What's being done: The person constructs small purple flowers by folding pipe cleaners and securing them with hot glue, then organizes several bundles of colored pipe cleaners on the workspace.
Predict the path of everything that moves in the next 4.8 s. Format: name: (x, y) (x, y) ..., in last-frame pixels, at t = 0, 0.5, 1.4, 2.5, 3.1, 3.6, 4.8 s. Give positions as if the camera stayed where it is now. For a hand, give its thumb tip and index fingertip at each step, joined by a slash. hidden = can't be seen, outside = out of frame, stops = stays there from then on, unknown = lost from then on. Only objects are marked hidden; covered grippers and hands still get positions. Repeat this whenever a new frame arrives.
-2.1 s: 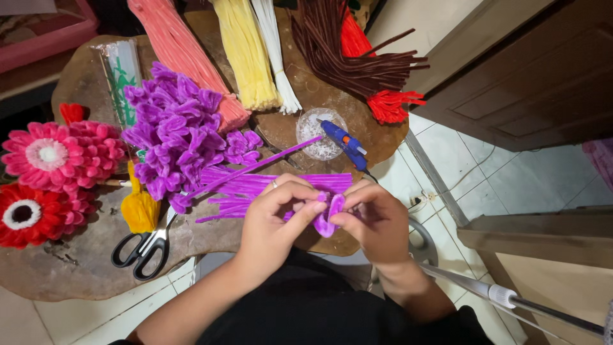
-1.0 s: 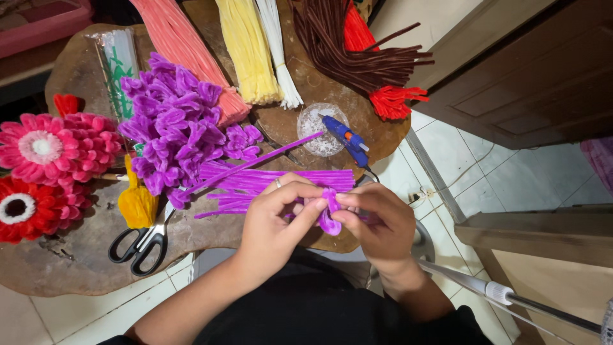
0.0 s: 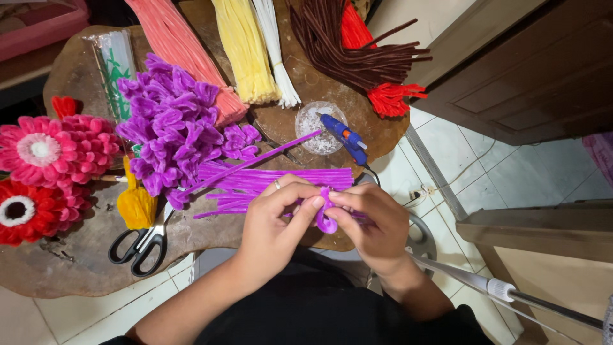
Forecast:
folded purple pipe cleaner: (326, 210) (323, 209) (324, 224) (326, 208) (313, 195) (317, 184) (323, 200)
left hand: (320, 197)/(324, 201) (320, 198)/(322, 200) (327, 209)/(334, 211) (325, 212)/(322, 219) (331, 222)/(312, 156) (333, 198)/(333, 187) (327, 211)/(322, 207)
right hand: (326, 205)/(329, 194) (324, 206)/(325, 195) (331, 207)/(331, 200) (333, 192)/(326, 198) (343, 186)/(342, 181) (325, 195)/(328, 197) (336, 188)/(332, 183)

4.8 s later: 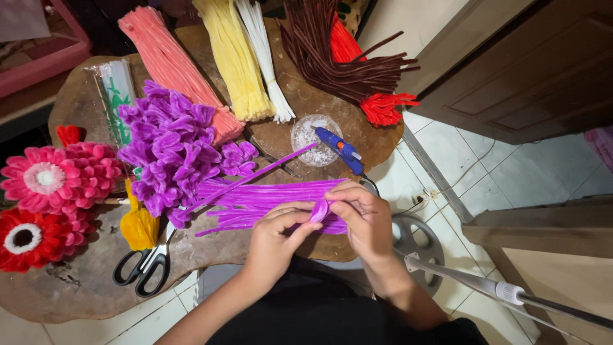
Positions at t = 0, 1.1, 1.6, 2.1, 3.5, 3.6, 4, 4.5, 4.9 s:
folded purple pipe cleaner: (319, 212) (321, 207) (311, 210) (305, 227) (308, 262) (310, 268) (316, 283) (305, 270) (295, 269)
blue hot glue gun: (340, 149) (340, 149) (340, 149) (340, 149) (340, 149) (340, 149) (340, 149) (337, 145) (390, 159)
left hand: (324, 223)/(318, 219) (321, 224)/(318, 220) (298, 211)/(304, 197) (291, 203)/(302, 201) (302, 238)/(305, 233) (304, 242)/(308, 238) (313, 252)/(320, 243) (300, 254)/(310, 246) (288, 252)/(289, 251)
right hand: (331, 200)/(326, 195) (309, 217)/(313, 177) (316, 219)/(308, 213) (309, 249)/(302, 245) (307, 300)/(313, 296) (311, 309)/(316, 305) (321, 338)/(314, 318) (336, 158)/(343, 143) (385, 172)/(373, 163)

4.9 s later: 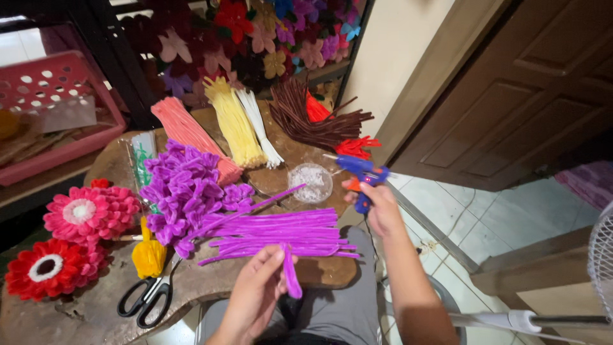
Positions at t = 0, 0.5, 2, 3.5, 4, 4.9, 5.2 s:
folded purple pipe cleaner: (290, 272) (322, 279) (312, 291) (324, 293) (331, 292) (335, 294) (333, 289)
blue hot glue gun: (362, 175) (411, 239) (348, 169) (328, 188) stops
left hand: (283, 254)/(283, 256) (315, 257)/(313, 250) (308, 271)/(306, 264) (318, 276)/(315, 271) (324, 289)/(322, 280) (329, 292)/(329, 289) (328, 288)/(327, 285)
right hand: (359, 185)/(350, 181) (410, 254)/(393, 233) (344, 182)/(349, 176) (338, 306)/(334, 295) (339, 290)/(341, 286) (337, 292)/(343, 284) (338, 287)/(343, 279)

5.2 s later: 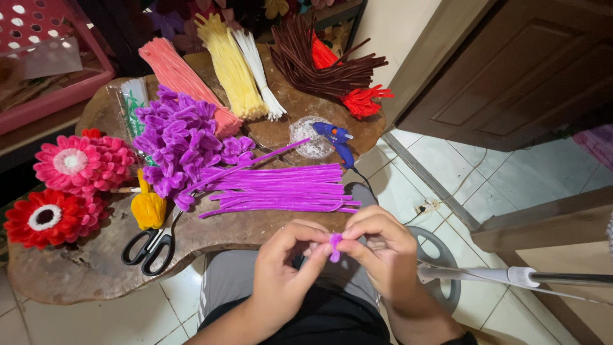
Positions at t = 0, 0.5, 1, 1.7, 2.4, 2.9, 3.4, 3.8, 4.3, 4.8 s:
folded purple pipe cleaner: (335, 245) (335, 236) (335, 239) (329, 244) (317, 268) (340, 302) (322, 253) (327, 254) (330, 258) (341, 242)
left hand: (329, 245)/(329, 241) (326, 245)/(324, 241) (325, 247)/(327, 243) (325, 244)/(324, 243) (320, 238)/(343, 243) (338, 269)/(355, 276) (310, 233)/(317, 228) (318, 239)/(334, 224) (322, 250)/(328, 246) (317, 242)/(331, 235)
right hand: (340, 243)/(346, 236) (336, 239)/(336, 229) (334, 239)/(335, 237) (333, 238)/(330, 234) (337, 237)/(332, 236) (347, 252)/(341, 257) (337, 283)/(343, 261) (331, 281)/(329, 273) (336, 286)/(337, 276) (347, 259)/(353, 254)

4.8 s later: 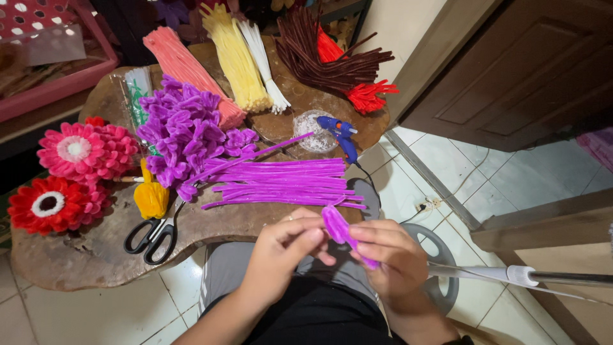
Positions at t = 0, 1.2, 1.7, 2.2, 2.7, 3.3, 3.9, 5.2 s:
folded purple pipe cleaner: (345, 235) (336, 217) (360, 205) (364, 210) (362, 222) (333, 249) (333, 239) (322, 237)
left hand: (320, 234)/(334, 227) (327, 242)/(340, 230) (324, 241)/(314, 246) (323, 246)/(333, 254) (318, 232)/(332, 215) (328, 236)/(336, 232) (327, 236)/(340, 223) (314, 231)/(314, 227)
right hand: (350, 252)/(357, 247) (349, 241)/(344, 228) (367, 217)/(368, 213) (370, 220)/(378, 220) (379, 245)/(376, 239) (345, 280)/(335, 263) (347, 246)/(341, 239) (378, 153)/(372, 153)

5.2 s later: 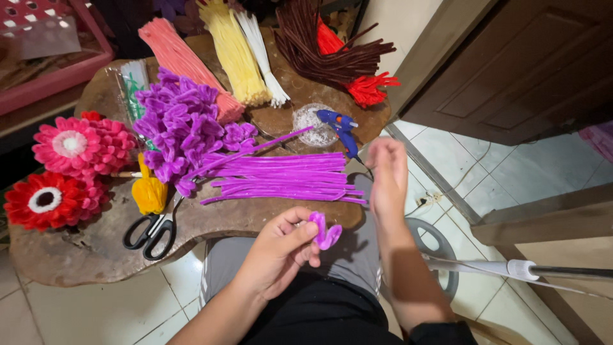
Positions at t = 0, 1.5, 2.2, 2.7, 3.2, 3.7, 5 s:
folded purple pipe cleaner: (324, 233) (329, 221) (328, 229) (324, 230) (314, 223) (324, 223) (334, 238)
blue hot glue gun: (339, 127) (418, 191) (400, 201) (409, 164) (338, 127) (337, 134) (337, 134)
left hand: (316, 227)/(315, 223) (320, 217)/(315, 206) (318, 224)/(315, 214) (315, 225)/(311, 213) (304, 221)/(300, 212) (313, 220)/(309, 210) (330, 243)/(325, 234)
right hand: (381, 147)/(374, 148) (416, 205)/(397, 187) (398, 215)/(384, 206) (400, 169)/(402, 159) (334, 133)/(338, 131) (373, 182)/(362, 185) (343, 240)/(350, 233)

